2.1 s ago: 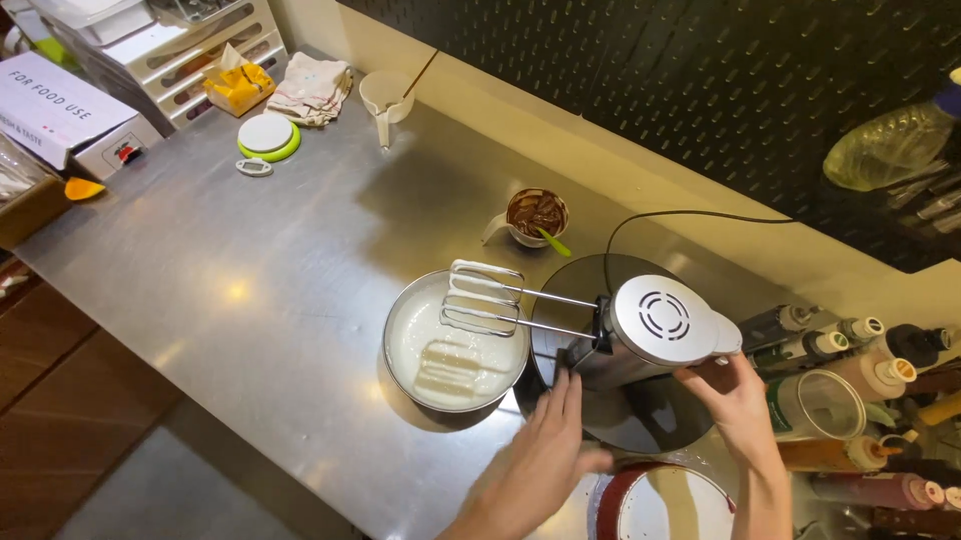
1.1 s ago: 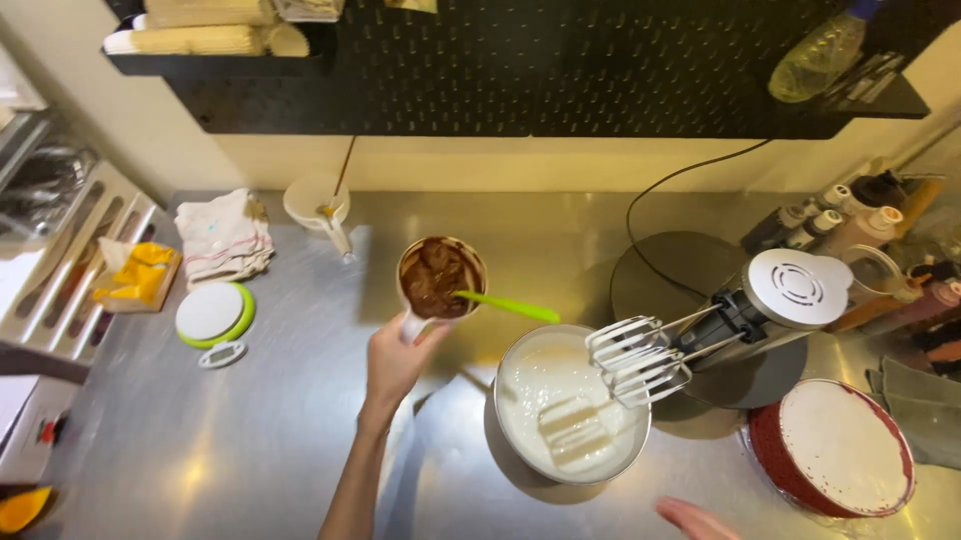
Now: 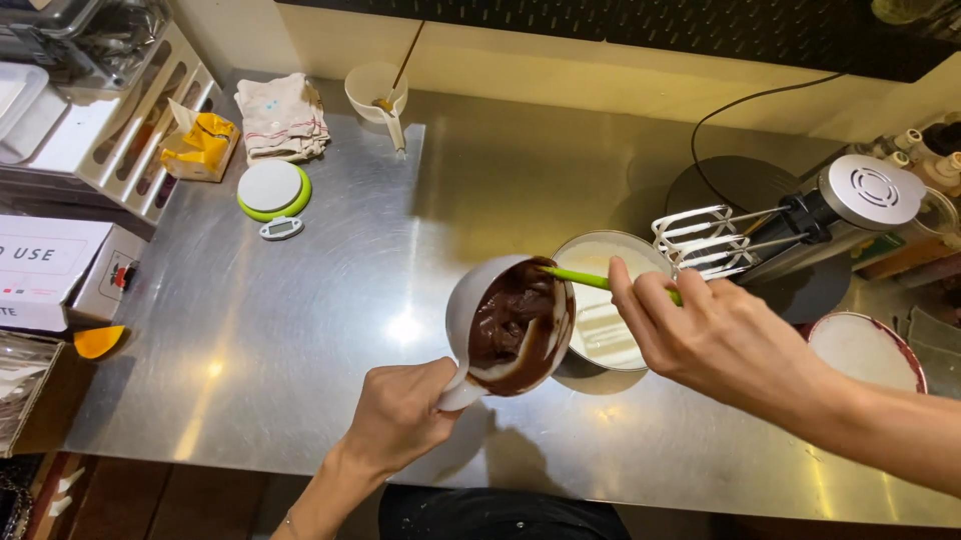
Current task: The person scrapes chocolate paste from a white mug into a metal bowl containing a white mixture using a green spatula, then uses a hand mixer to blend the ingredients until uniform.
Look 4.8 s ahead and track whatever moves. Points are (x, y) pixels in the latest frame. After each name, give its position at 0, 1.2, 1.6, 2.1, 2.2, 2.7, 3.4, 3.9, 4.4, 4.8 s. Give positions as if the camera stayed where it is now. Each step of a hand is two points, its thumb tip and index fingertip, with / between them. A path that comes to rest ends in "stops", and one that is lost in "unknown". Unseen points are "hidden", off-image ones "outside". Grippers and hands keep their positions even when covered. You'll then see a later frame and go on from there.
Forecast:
white plastic mug with chocolate paste: (510, 326) (491, 303) (526, 309) (529, 313) (535, 314) (551, 326) (578, 310) (595, 271) (584, 301) (519, 280)
green spatula: (583, 279) (545, 357) (597, 329) (592, 340) (590, 378) (579, 287) (648, 274) (614, 336) (614, 378) (637, 366)
left hand: (459, 382)/(437, 405) (496, 373)/(456, 393) (515, 382)/(467, 386) (474, 373)/(472, 390) (478, 372)/(481, 387) (509, 378)/(491, 346) (519, 349)/(478, 345) (485, 318)/(491, 341) (559, 366)/(520, 367) (508, 340)/(483, 347)
right hand: (680, 297)/(616, 267) (562, 382)/(578, 351) (662, 318)/(629, 291) (627, 370)/(653, 362) (608, 405)/(620, 399) (677, 265)/(596, 269) (763, 266)/(714, 262) (653, 364)/(635, 341) (646, 395)/(614, 380) (666, 387)/(640, 385)

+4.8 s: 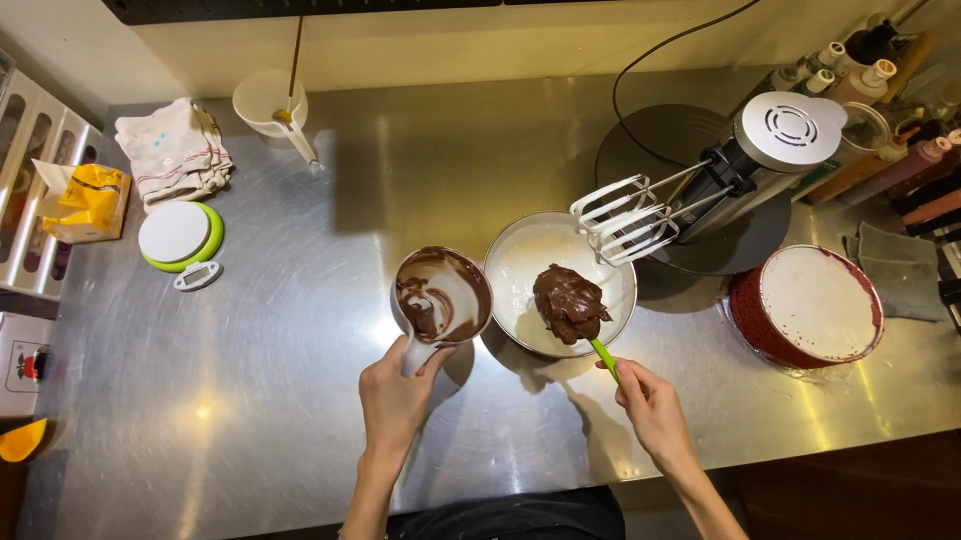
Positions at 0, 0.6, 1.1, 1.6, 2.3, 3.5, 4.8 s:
white plastic mug with chocolate paste: (441, 297) (475, 304) (504, 339) (461, 278) (437, 265) (474, 253) (431, 195)
green spatula: (596, 345) (627, 328) (526, 374) (543, 262) (493, 259) (472, 240) (499, 262)
left hand: (453, 353)/(428, 366) (481, 359)/(458, 350) (464, 389)/(456, 363) (407, 341)/(381, 349) (405, 349)/(373, 350) (425, 311)/(399, 296) (445, 284)/(408, 326)
right hand: (624, 365)/(600, 365) (652, 359)/(648, 354) (588, 382)/(544, 359) (643, 279)/(597, 248) (631, 225)/(549, 223) (563, 229)/(476, 211) (561, 297)/(535, 265)

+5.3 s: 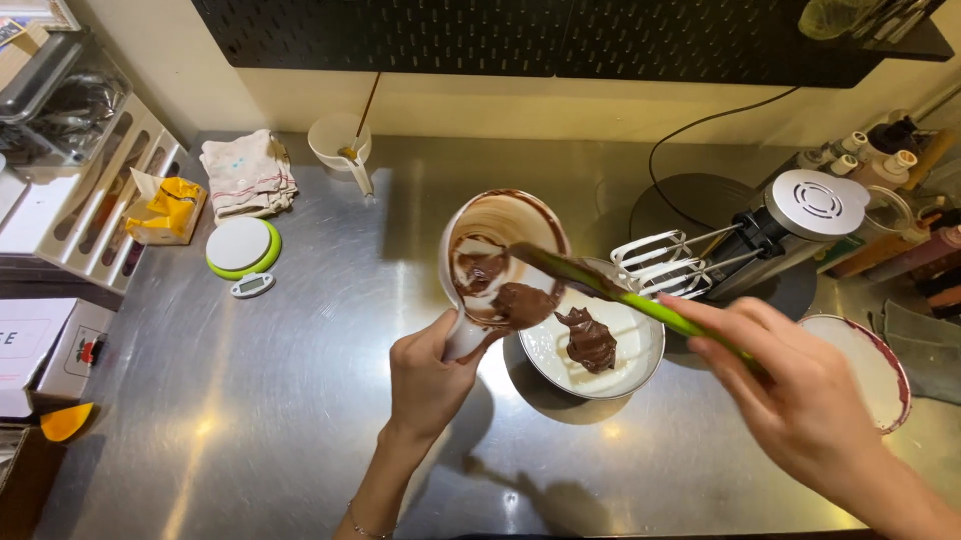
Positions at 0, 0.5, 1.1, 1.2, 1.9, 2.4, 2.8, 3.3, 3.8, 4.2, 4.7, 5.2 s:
white plastic mug with chocolate paste: (505, 261) (448, 265) (454, 270) (433, 261) (511, 286) (442, 265) (468, 294) (523, 371) (478, 246) (498, 223) (484, 253) (497, 236)
green spatula: (628, 299) (605, 359) (586, 393) (619, 392) (557, 337) (630, 368) (624, 369) (515, 374) (553, 258) (501, 243) (563, 185) (518, 238)
left hand: (503, 336)/(453, 356) (468, 336)/(417, 376) (459, 344)/(435, 370) (444, 336)/(413, 371) (422, 360)/(430, 386) (457, 325)/(419, 360) (469, 353)/(442, 365) (472, 415)/(432, 393) (416, 306)/(374, 320) (407, 290)/(371, 302) (425, 322)/(401, 311) (374, 281)/(379, 290)
right hand: (700, 350)/(670, 299) (678, 386)/(637, 347) (644, 414)/(610, 407) (694, 416)/(652, 396) (616, 371)/(592, 333) (653, 407)/(649, 389) (652, 409)/(650, 386) (577, 375)/(542, 357) (691, 270)/(599, 228) (561, 257)/(543, 215) (711, 166)/(586, 133) (593, 225)/(575, 191)

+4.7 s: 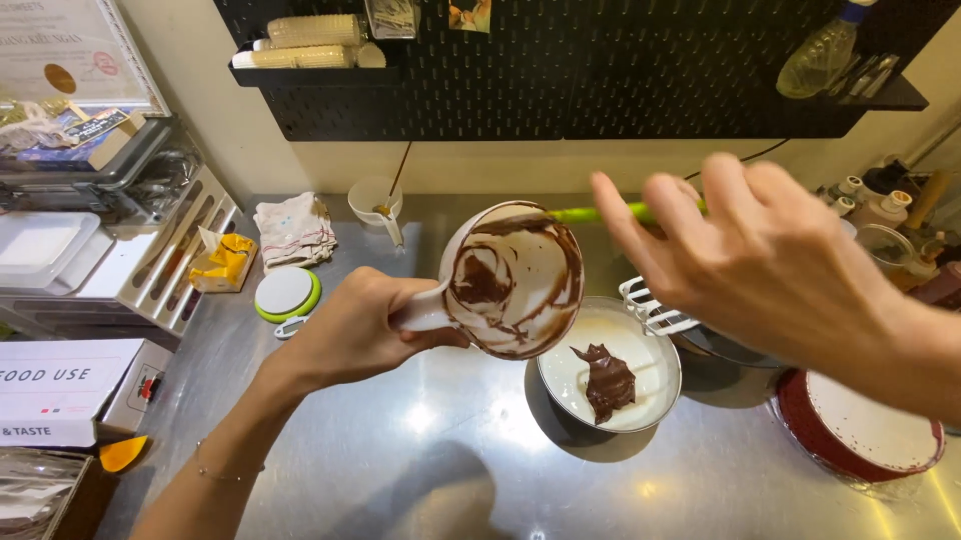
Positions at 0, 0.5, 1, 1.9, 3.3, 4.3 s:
white plastic mug with chocolate paste: (512, 280) (522, 266) (528, 248) (510, 231) (536, 301) (521, 338)
green spatula: (577, 216) (542, 259) (572, 250) (609, 266) (589, 352) (666, 372)
left hand: (461, 341)/(441, 332) (417, 307)/(423, 312) (431, 295)/(429, 297) (453, 312)/(443, 325) (474, 366)/(484, 384) (510, 388)/(500, 381)
right hand: (694, 196)/(593, 175) (602, 245)/(586, 220) (674, 206)/(621, 194) (638, 322)/(604, 309) (647, 371)/(632, 367) (718, 423)/(708, 394)

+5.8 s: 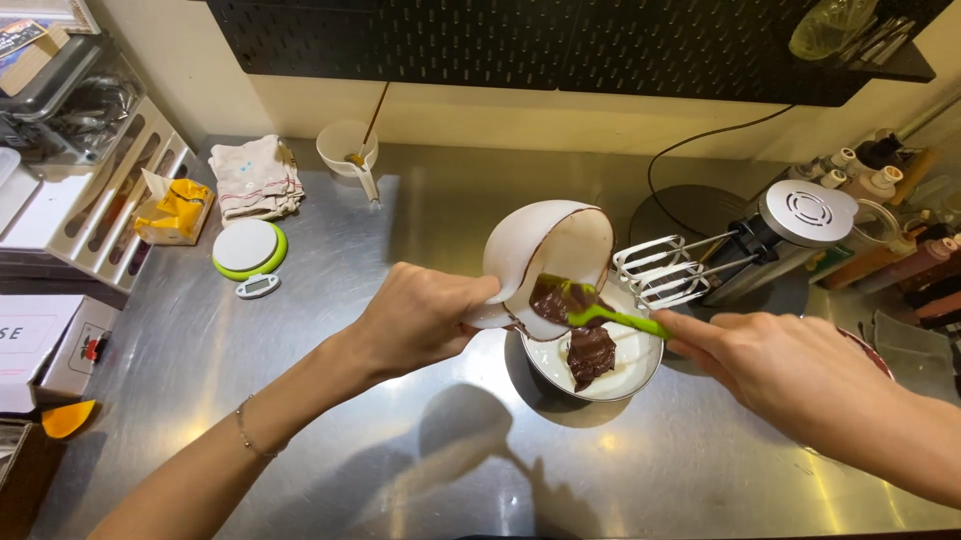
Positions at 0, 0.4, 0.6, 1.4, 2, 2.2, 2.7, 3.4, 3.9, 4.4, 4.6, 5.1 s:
white plastic mug with chocolate paste: (548, 268) (544, 252) (497, 248) (499, 282) (486, 281) (483, 276) (464, 275) (511, 287) (477, 271) (481, 298) (513, 321) (529, 359)
green spatula: (604, 312) (590, 282) (576, 323) (563, 303) (587, 301) (534, 319) (651, 314) (605, 273) (617, 360) (617, 380) (611, 356) (555, 295)
left hand: (448, 314)/(461, 312) (521, 329)/(461, 336) (474, 321)/(439, 341) (509, 341)/(463, 377) (495, 337)/(477, 358) (493, 334)/(460, 368) (455, 350)/(421, 377) (426, 367)/(435, 380) (483, 345)/(453, 360) (480, 356)/(450, 377) (489, 373)/(453, 383) (480, 409)/(440, 390)
right hand: (679, 363)/(662, 328) (648, 335)/(632, 286) (700, 357)/(614, 324) (587, 355)/(566, 329) (617, 360)/(613, 315) (585, 371)/(574, 332) (692, 373)/(684, 326) (754, 309)/(654, 261) (684, 400)/(645, 388) (649, 423)/(648, 398) (690, 398)/(670, 369) (628, 282)/(558, 272)

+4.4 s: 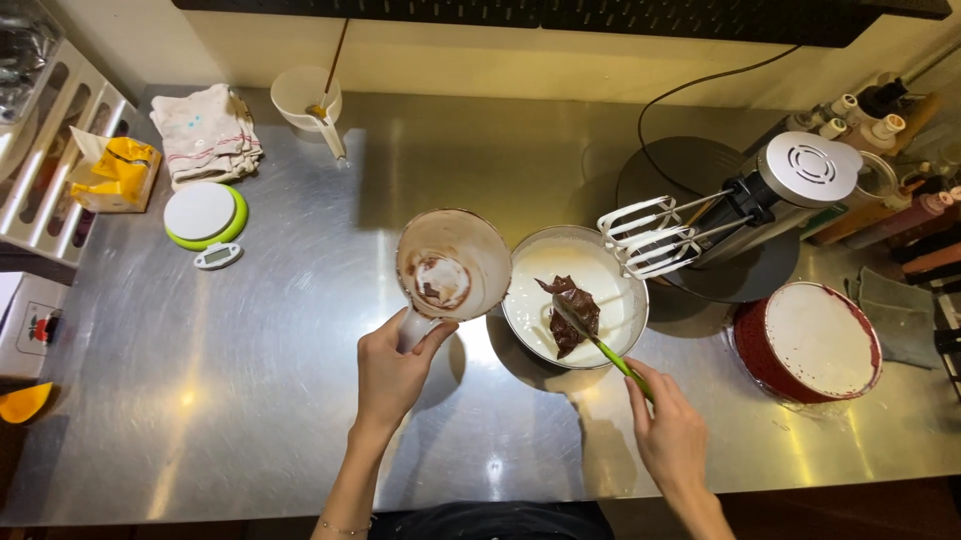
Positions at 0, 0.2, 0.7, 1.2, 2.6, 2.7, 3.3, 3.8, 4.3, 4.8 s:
white plastic mug with chocolate paste: (453, 266) (488, 290) (503, 332) (499, 271) (459, 213) (442, 202) (404, 236) (392, 250) (418, 252) (419, 237)
green spatula: (598, 343) (590, 325) (524, 269) (512, 281) (523, 244) (499, 266) (582, 307) (550, 307) (503, 320) (566, 276)
left hand: (453, 327)/(423, 349) (462, 345)/(425, 356) (450, 386)/(407, 368) (407, 326)/(396, 338) (419, 298)/(400, 330) (407, 292)/(401, 325) (428, 312)/(378, 356) (412, 320)/(369, 365) (434, 330)/(390, 371) (362, 348)/(373, 355)
right hand: (629, 386)/(628, 362) (670, 368)/(650, 339) (606, 253)/(529, 242) (601, 268)/(526, 243) (583, 300)/(561, 264) (587, 305)/(539, 281) (640, 363)/(621, 320) (634, 344)/(583, 316) (558, 354)/(534, 346) (642, 333)/(629, 290)

